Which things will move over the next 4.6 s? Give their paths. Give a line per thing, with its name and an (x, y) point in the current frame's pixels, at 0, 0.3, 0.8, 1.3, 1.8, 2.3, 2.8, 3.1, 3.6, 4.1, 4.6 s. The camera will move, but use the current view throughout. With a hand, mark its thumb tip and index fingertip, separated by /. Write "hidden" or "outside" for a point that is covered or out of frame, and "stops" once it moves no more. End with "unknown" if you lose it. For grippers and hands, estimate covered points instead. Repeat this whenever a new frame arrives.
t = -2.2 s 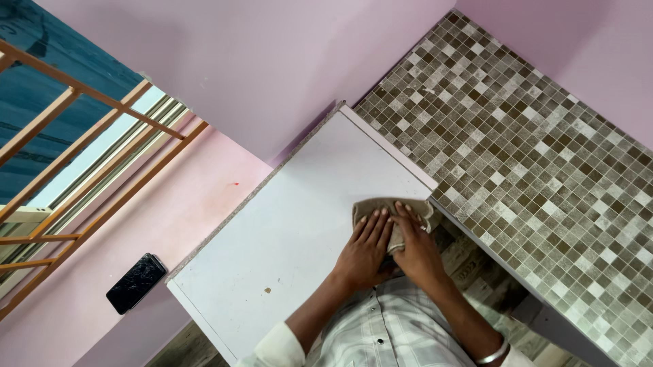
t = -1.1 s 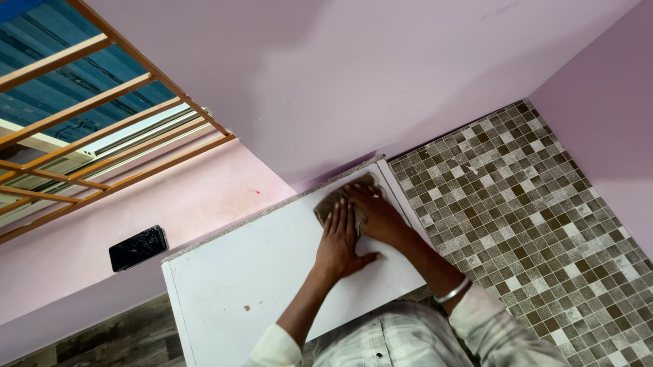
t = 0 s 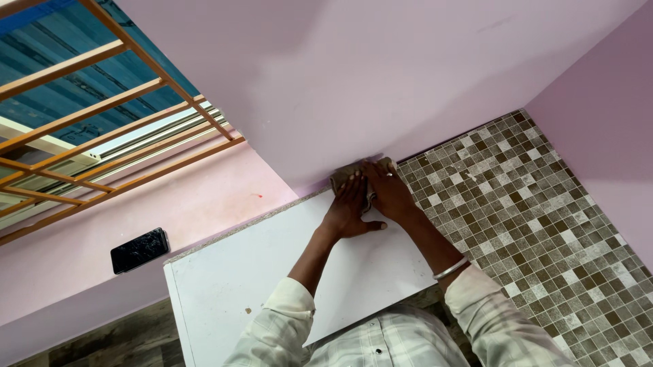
folded brown cleaning cloth: (363, 177) (391, 220) (368, 186) (369, 259) (394, 238) (354, 258) (378, 285) (312, 256) (349, 291) (302, 215) (287, 279)
left hand: (385, 227)/(362, 176) (398, 279)/(387, 220) (389, 234)/(369, 182) (377, 318)/(368, 261) (394, 292)/(391, 236) (355, 321)/(350, 258) (366, 344)/(373, 285) (322, 311)/(308, 256) (345, 351)/(342, 292) (322, 259)/(299, 214) (299, 336)/(283, 282)
right hand: (374, 196)/(364, 162) (401, 243)/(399, 205) (382, 207)/(373, 175) (378, 289)/(371, 255) (398, 264)/(396, 232) (361, 282)/(358, 246) (378, 300)/(393, 273) (325, 280)/(314, 248) (357, 320)/(356, 276) (323, 231)/(304, 204) (302, 305)/(289, 269)

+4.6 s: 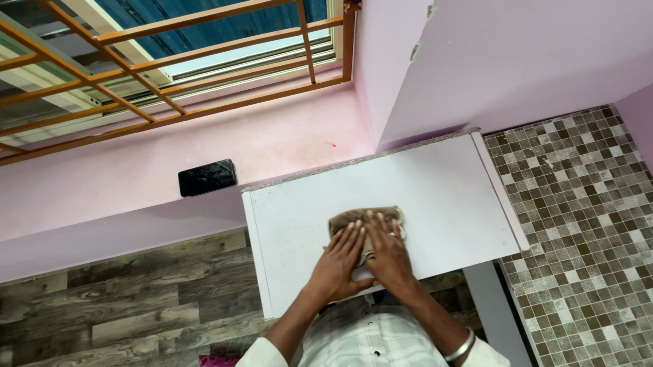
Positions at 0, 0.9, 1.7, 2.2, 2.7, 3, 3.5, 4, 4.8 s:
folded brown cleaning cloth: (366, 226) (322, 246) (330, 280) (328, 217) (260, 230) (292, 195) (256, 242) (298, 273) (323, 267)
left hand: (376, 280)/(365, 227) (341, 307)/(318, 252) (329, 337)/(326, 281) (339, 267)/(321, 213) (293, 277)/(259, 231) (312, 239)/(290, 191) (283, 294)/(254, 243) (314, 332)/(296, 275) (330, 318)/(318, 267)
right hand: (375, 254)/(368, 217) (337, 274)/(324, 242) (335, 313)/(335, 274) (339, 239)/(332, 207) (285, 244)/(262, 221) (309, 215)/(293, 187) (279, 255)/(258, 231) (318, 301)/(298, 270) (339, 295)/(326, 260)

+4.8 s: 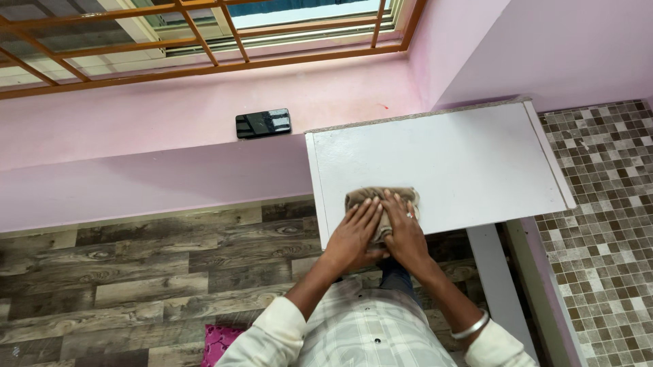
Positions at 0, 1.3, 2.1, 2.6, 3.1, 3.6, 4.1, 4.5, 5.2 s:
folded brown cleaning cloth: (382, 206) (347, 324) (219, 337) (201, 277) (209, 197) (289, 170) (308, 190) (320, 189) (310, 160)
left hand: (385, 254)/(378, 204) (342, 335)/(343, 308) (206, 360)/(223, 333) (180, 294)/(200, 273) (194, 217)/(212, 192) (264, 179)/(292, 164) (286, 190)/(305, 179) (306, 190)/(315, 179) (303, 173)/(306, 150)
right hand: (394, 234)/(384, 200) (349, 327)/(347, 309) (245, 344)/(230, 320) (223, 299)/(219, 267) (222, 222)/(222, 189) (273, 183)/(293, 175) (296, 195)/(311, 191) (317, 195)/(326, 190) (305, 173)/(311, 156)

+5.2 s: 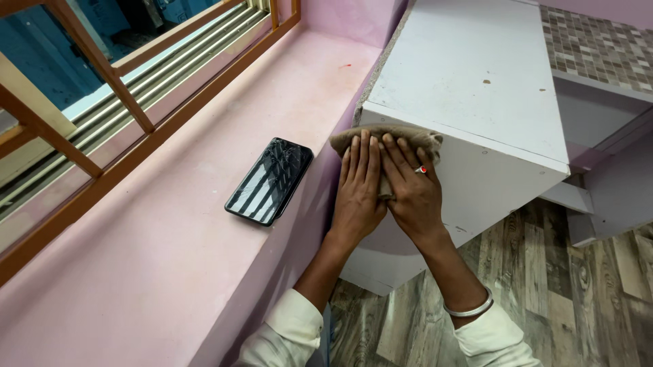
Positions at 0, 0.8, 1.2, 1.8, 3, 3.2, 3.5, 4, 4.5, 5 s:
folded brown cleaning cloth: (384, 153) (391, 146) (376, 164) (446, 199) (365, 161) (421, 143) (396, 202) (392, 187) (357, 220) (413, 222)
left hand: (381, 187)/(376, 140) (392, 174)/(377, 130) (376, 191)/(365, 151) (421, 225)/(452, 192) (368, 191)/(351, 148) (412, 179)/(413, 128) (400, 229)/(395, 191) (392, 200)/(382, 181) (358, 248)/(359, 215) (412, 242)/(415, 217)
right hand: (391, 178)/(383, 145) (400, 175)/(390, 142) (382, 189)/(372, 160) (435, 213)/(453, 197) (374, 188)/(362, 162) (414, 167)/(408, 147) (399, 224)/(394, 204) (394, 200)/(389, 186) (359, 238)/(360, 224) (410, 237)/(416, 222)

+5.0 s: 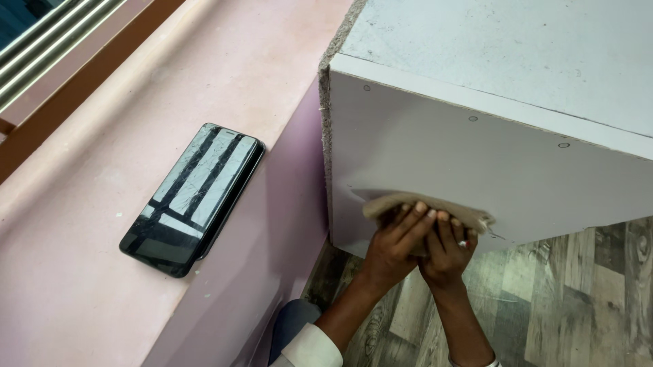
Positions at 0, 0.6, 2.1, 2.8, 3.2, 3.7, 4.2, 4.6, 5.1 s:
folded brown cleaning cloth: (426, 214) (347, 220) (459, 243) (456, 224) (367, 230) (396, 242) (344, 221) (429, 252) (334, 224)
left hand: (424, 241)/(429, 213) (358, 249)/(347, 213) (443, 265)/(480, 256) (460, 268)/(458, 224) (366, 251)/(381, 232) (390, 259)/(392, 234) (355, 241)/(338, 215) (421, 264)/(448, 253) (339, 248)/(345, 227)
right hand: (423, 232)/(431, 213) (361, 253)/(354, 226) (437, 258)/(459, 245) (454, 248)/(463, 229) (367, 245)/(371, 240) (398, 251)/(400, 245) (353, 233)/(350, 225) (434, 255)/(442, 257) (343, 246)/(347, 233)

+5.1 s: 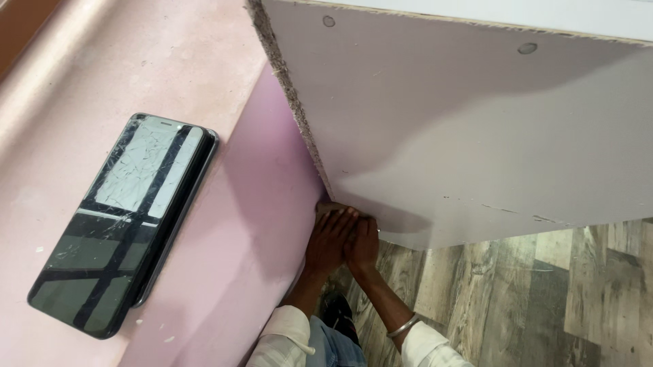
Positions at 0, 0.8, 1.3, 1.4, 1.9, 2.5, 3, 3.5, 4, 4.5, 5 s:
folded brown cleaning cloth: (342, 211) (415, 237) (412, 220) (444, 233) (352, 226) (476, 244) (346, 224) (486, 171) (347, 171) (460, 144) (426, 68)
left hand: (349, 236)/(353, 214) (400, 263)/(437, 242) (418, 264)/(432, 228) (449, 270)/(470, 247) (348, 257)/(354, 246) (461, 275)/(474, 265) (348, 261)/(356, 248) (514, 245)/(545, 211) (400, 232)/(378, 170) (486, 240)/(526, 171) (485, 179)/(479, 66)
right hand: (354, 234)/(356, 220) (422, 248)/(432, 244) (423, 234)/(434, 230) (452, 245)/(465, 239) (360, 234)/(368, 236) (470, 247)/(486, 250) (360, 235)/(377, 219) (517, 192)/(530, 186) (383, 192)/(387, 168) (495, 179)/(534, 148) (480, 120)/(504, 68)

